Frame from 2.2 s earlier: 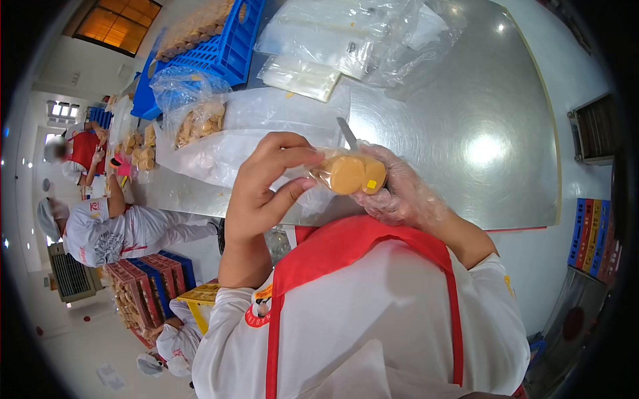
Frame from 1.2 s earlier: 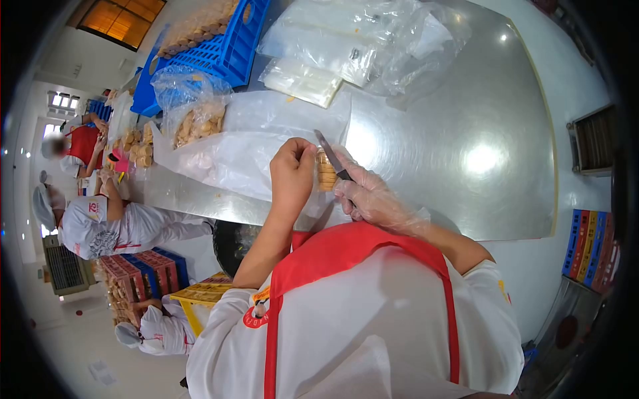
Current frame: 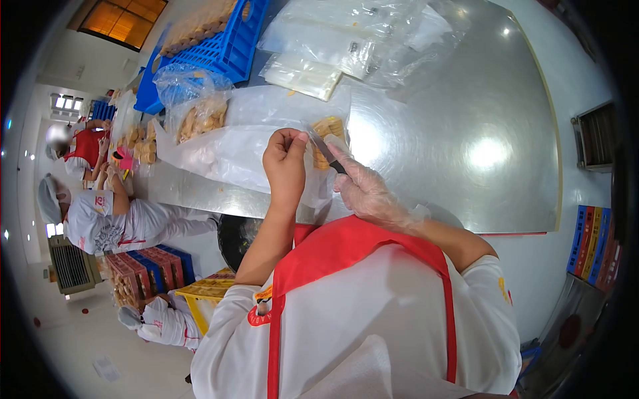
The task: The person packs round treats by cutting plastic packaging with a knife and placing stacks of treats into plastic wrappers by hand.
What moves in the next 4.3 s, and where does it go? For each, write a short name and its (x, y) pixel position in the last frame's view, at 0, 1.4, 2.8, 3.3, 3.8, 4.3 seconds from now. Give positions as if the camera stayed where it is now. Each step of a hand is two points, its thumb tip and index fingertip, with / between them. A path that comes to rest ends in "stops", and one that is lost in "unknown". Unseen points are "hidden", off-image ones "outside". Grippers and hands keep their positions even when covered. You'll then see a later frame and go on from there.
black-handled knife: (329, 156) (319, 153) (315, 151) (318, 144) (326, 145) (323, 152)
clear plastic packet of round treats: (329, 141) (332, 135) (335, 140) (343, 141) (352, 138) (335, 135)
left hand: (302, 134)/(302, 137) (305, 139)/(303, 139) (305, 144)/(304, 145) (315, 144)/(311, 141) (321, 145)/(318, 140) (307, 142)/(306, 139)
right hand: (343, 182)/(330, 146) (351, 166)/(328, 155) (336, 177)/(316, 158) (343, 175)/(324, 147) (343, 169)/(332, 143) (343, 177)/(328, 152)

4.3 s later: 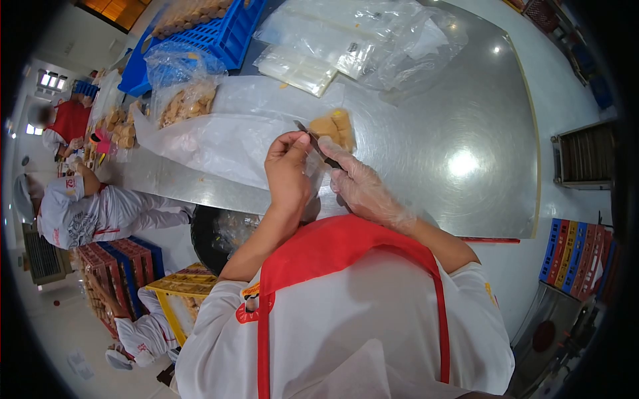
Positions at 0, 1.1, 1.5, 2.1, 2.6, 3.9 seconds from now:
black-handled knife: (318, 148) (326, 134) (326, 138) (326, 150) (328, 151) (332, 149)
clear plastic packet of round treats: (332, 132) (346, 135) (340, 132) (336, 134) (340, 132) (350, 132)
left hand: (302, 136)/(301, 133) (321, 136)/(313, 124) (313, 126)/(312, 121) (310, 124)/(310, 118) (311, 120)/(310, 115) (321, 119)/(318, 116)
right hand: (337, 174)/(323, 148) (338, 158)/(328, 134) (336, 161)/(325, 132) (337, 169)/(324, 142) (338, 171)/(325, 143) (336, 166)/(325, 139)

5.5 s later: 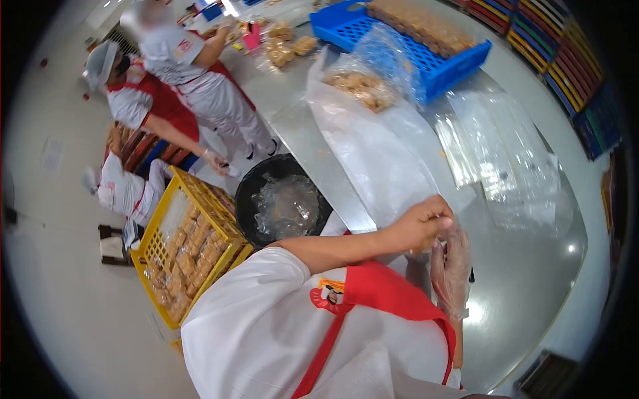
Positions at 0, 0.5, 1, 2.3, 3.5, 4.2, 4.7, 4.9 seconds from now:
clear plastic packet of round treats: (427, 245) (421, 245) (429, 244) (439, 250) (437, 249) (433, 248) (430, 258) (428, 262)
left hand: (448, 222)/(449, 227) (434, 216)/(435, 220) (433, 215)/(434, 222) (446, 247)/(446, 250) (419, 267)/(427, 262) (412, 269)/(416, 262) (406, 274)/(412, 269) (400, 274)/(411, 274)
right hand: (441, 243)/(442, 235) (432, 246)/(431, 247) (424, 253)/(424, 251) (436, 251)/(440, 241) (431, 265)/(433, 264) (427, 270)/(429, 270) (423, 287)/(425, 285) (425, 299)/(426, 292)

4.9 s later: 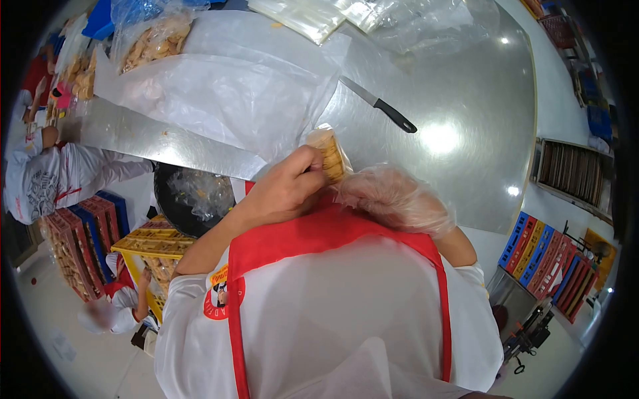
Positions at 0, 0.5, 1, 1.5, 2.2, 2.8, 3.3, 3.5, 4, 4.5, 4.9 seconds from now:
clear plastic packet of round treats: (329, 159) (332, 159) (327, 160) (343, 176) (325, 193) (329, 181) (326, 164) (323, 148) (334, 148) (329, 154) (336, 185)
left hand: (311, 191)/(321, 185) (320, 194)/(326, 184) (317, 174)/(324, 134) (330, 171)/(335, 98) (300, 205)/(307, 128) (307, 194)/(288, 142) (320, 194)/(287, 89) (307, 159)/(289, 67) (296, 178)/(312, 93) (277, 113)/(338, 130) (327, 181)/(312, 111)
right hand: (357, 206)/(350, 200) (372, 195)/(371, 204) (391, 165)/(383, 178) (486, 179)/(443, 177) (365, 191)/(348, 145) (383, 186)/(383, 174) (393, 173)/(391, 144) (374, 157)/(371, 102) (391, 140)/(367, 116) (382, 181)/(387, 149) (371, 181)/(376, 149)

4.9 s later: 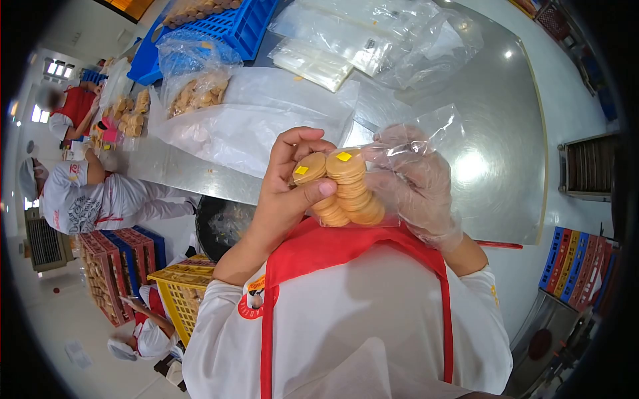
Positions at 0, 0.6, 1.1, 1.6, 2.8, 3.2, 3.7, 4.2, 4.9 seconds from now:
clear plastic packet of round treats: (341, 188) (341, 188) (342, 190) (340, 191) (301, 183) (238, 192) (219, 202) (228, 193) (282, 194)
short stack of round treats: (346, 170) (345, 167) (351, 170) (352, 173) (384, 164) (364, 112) (308, 91) (315, 96) (315, 96)
taller stack of round treats: (362, 206) (359, 206) (363, 207) (358, 211) (310, 193) (246, 194) (226, 207) (238, 197) (300, 207)
left hand: (334, 184)/(321, 138) (340, 187)/(327, 148) (346, 197)/(326, 141) (340, 202)/(323, 141) (280, 181)/(286, 136) (214, 194)/(220, 150) (198, 208)/(200, 167) (211, 199)/(209, 158) (276, 196)/(265, 148)
right hand: (367, 182)/(366, 158) (358, 193)/(356, 160) (363, 187)/(360, 157) (363, 197)/(362, 159) (401, 172)/(390, 154) (361, 117)/(367, 105) (316, 95)/(308, 88) (316, 94)/(312, 83) (320, 195)/(303, 188)

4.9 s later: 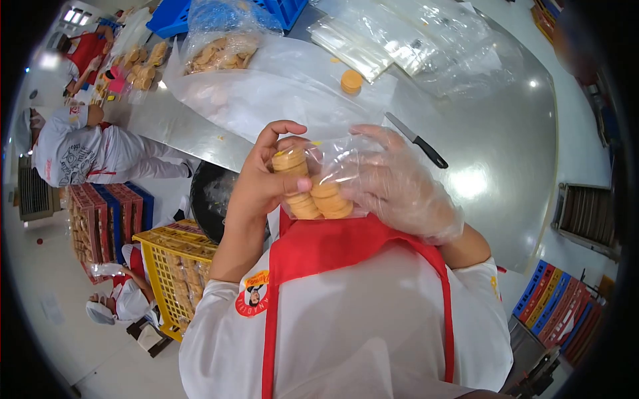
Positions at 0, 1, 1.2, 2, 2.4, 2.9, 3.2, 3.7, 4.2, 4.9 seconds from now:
clear plastic packet of round treats: (313, 182) (348, 175) (348, 174) (245, 153) (230, 152) (218, 159) (223, 169) (228, 185) (233, 176) (213, 161)
taller stack of round treats: (332, 199) (364, 174) (366, 174) (413, 174) (425, 145) (391, 93) (313, 61) (313, 72) stops
left hand: (308, 183)/(301, 127) (339, 179)/(336, 139) (351, 203)/(341, 136) (251, 183)/(230, 122) (234, 180)/(215, 124) (215, 184)/(210, 132) (220, 195)/(211, 147) (208, 196)/(205, 158) (216, 195)/(216, 147) (179, 192)/(213, 128)
right hand: (355, 190)/(339, 180) (383, 188)/(366, 154) (387, 187)/(364, 155) (411, 191)/(450, 163) (458, 145)/(428, 136) (388, 105)/(394, 76) (317, 69)/(312, 52) (311, 69)/(305, 69) (304, 53)/(299, 42) (365, 148)/(359, 130)

